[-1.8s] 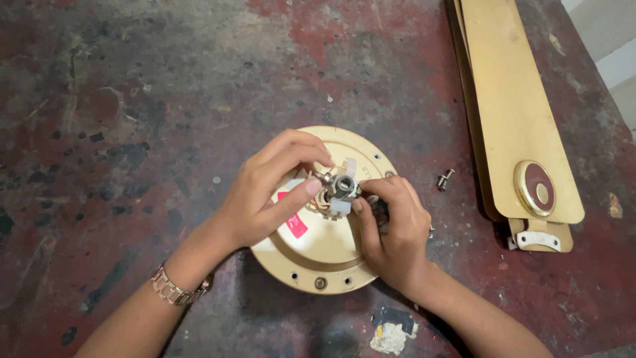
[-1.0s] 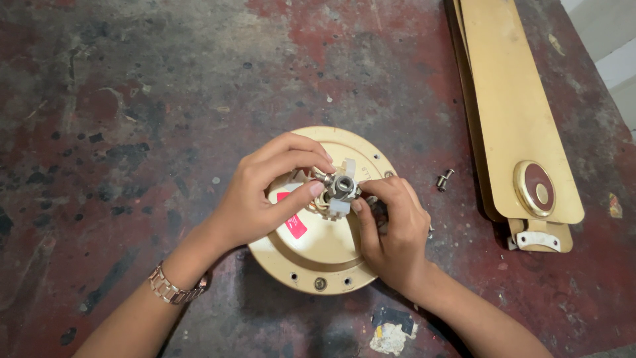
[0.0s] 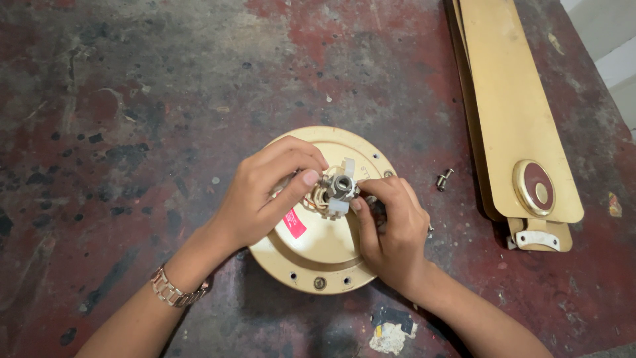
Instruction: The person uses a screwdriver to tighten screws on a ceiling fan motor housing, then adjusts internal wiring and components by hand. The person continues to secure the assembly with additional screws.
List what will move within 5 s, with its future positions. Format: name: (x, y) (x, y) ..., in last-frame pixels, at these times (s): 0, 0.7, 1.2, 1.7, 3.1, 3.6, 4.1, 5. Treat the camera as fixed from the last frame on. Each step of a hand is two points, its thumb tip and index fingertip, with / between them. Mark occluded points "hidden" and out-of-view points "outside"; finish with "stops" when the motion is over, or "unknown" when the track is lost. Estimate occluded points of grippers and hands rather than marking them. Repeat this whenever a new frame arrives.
left hand: (315, 174)/(319, 170) (312, 175)/(319, 164) (314, 175)/(318, 170) (317, 182)/(320, 172) (314, 183)/(320, 168) (314, 187)/(319, 168) (314, 186)/(321, 169) (314, 181)/(319, 166)

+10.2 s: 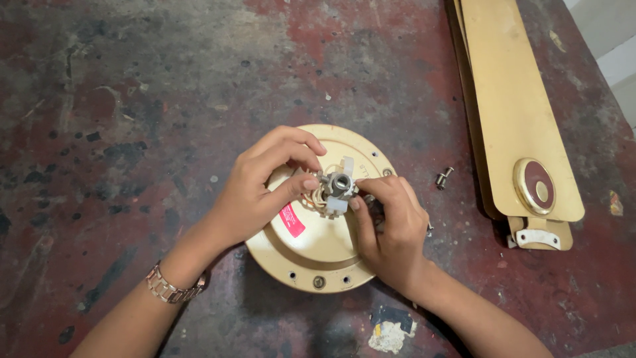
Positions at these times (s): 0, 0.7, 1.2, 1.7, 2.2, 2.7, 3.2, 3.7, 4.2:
left hand: (318, 183)/(315, 167) (308, 176)/(314, 158) (313, 175)/(313, 169) (313, 175)/(322, 162) (313, 178)/(320, 162) (318, 184)/(322, 167) (311, 181)/(317, 155) (317, 178)/(323, 161) (316, 182)/(322, 167)

